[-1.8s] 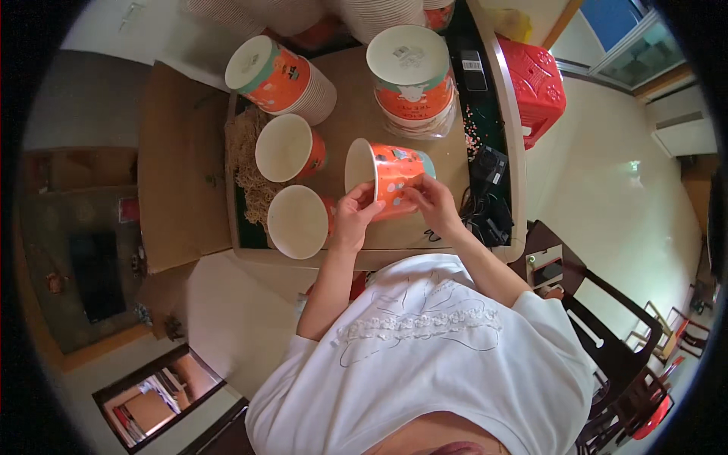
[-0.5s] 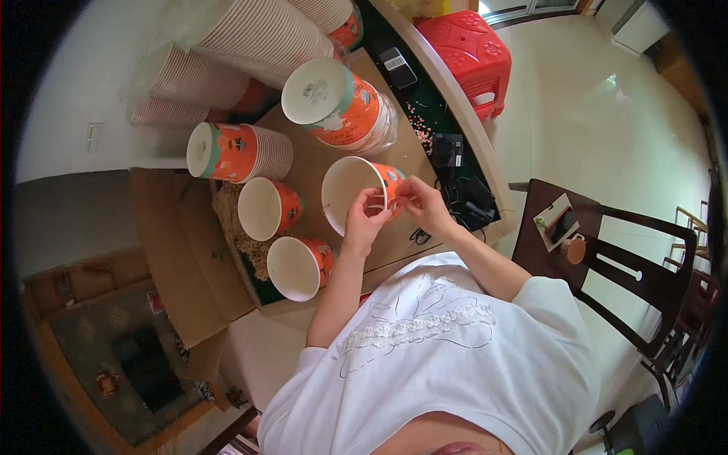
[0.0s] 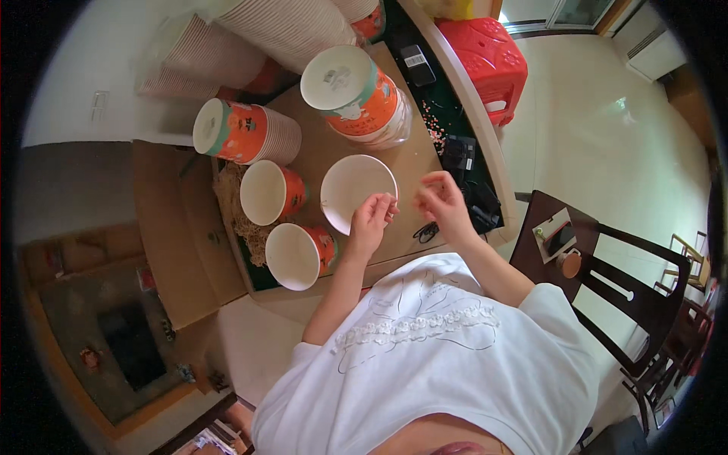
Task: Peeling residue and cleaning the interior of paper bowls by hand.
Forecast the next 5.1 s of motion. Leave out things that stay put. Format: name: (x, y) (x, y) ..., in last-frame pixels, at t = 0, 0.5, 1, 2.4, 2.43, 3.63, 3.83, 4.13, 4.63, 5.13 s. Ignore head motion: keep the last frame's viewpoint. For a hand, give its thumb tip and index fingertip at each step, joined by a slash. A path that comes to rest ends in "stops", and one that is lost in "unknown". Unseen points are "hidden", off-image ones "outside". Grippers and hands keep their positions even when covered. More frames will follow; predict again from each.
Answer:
orange paper bowl: (358, 195) (360, 198) (360, 198) (374, 209) (374, 209) (372, 200) (373, 204) (369, 207) (370, 209) (365, 203)
left hand: (390, 201)/(393, 197) (401, 214)/(403, 207) (387, 224)/(394, 221) (406, 212)/(402, 212) (406, 212)/(402, 212) (399, 216)/(400, 204) (402, 210)/(405, 205) (402, 202)/(402, 203) (400, 196)/(394, 195) (420, 201)/(399, 185)
right hand: (420, 192)/(423, 185) (410, 207)/(412, 201) (406, 209)/(408, 209) (413, 211)/(414, 209) (413, 211)/(414, 209) (405, 205)/(407, 199) (413, 208)/(415, 202) (426, 195)/(423, 188) (413, 198)/(411, 194) (414, 196)/(413, 191)

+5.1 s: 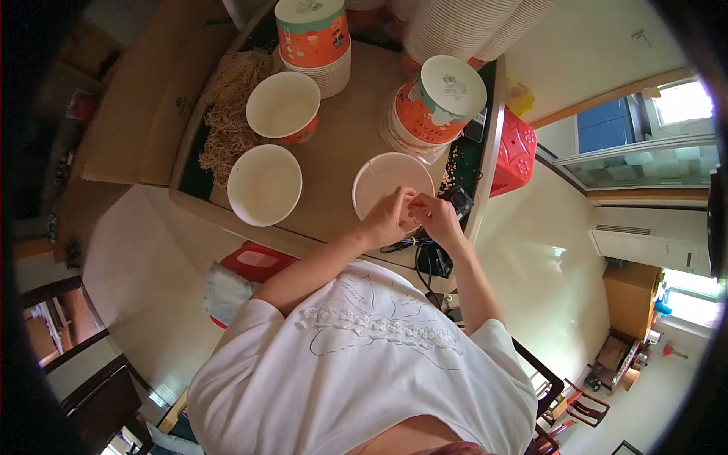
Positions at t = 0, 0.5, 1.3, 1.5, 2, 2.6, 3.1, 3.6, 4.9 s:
orange paper bowl: (392, 191) (389, 194) (392, 180) (390, 182) (391, 178) (392, 177) (390, 182) (378, 182) (381, 185)
left hand: (416, 219)/(412, 196) (418, 223)/(408, 210) (404, 218)/(413, 216) (405, 217)/(411, 213) (394, 215)/(393, 209) (391, 212)/(391, 210) (402, 211)/(399, 206) (396, 196)/(398, 200) (392, 200)/(392, 201)

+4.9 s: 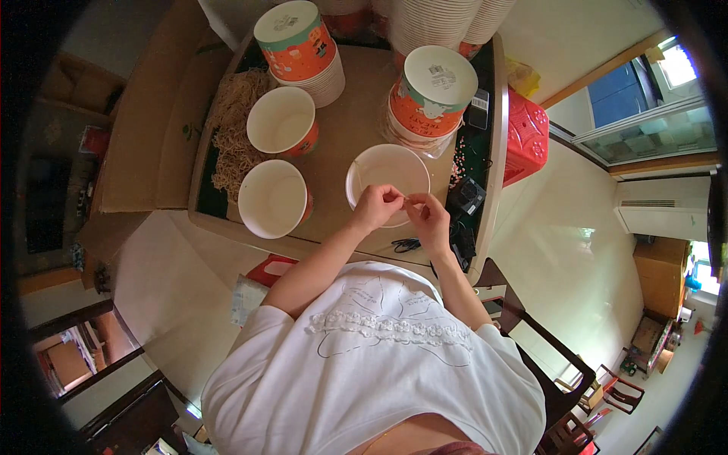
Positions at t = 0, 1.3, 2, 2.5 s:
orange paper bowl: (388, 184) (388, 184) (388, 184) (383, 202)
left hand: (401, 200)/(401, 201) (396, 199)/(394, 200) (394, 189)/(389, 190) (400, 210)/(396, 211)

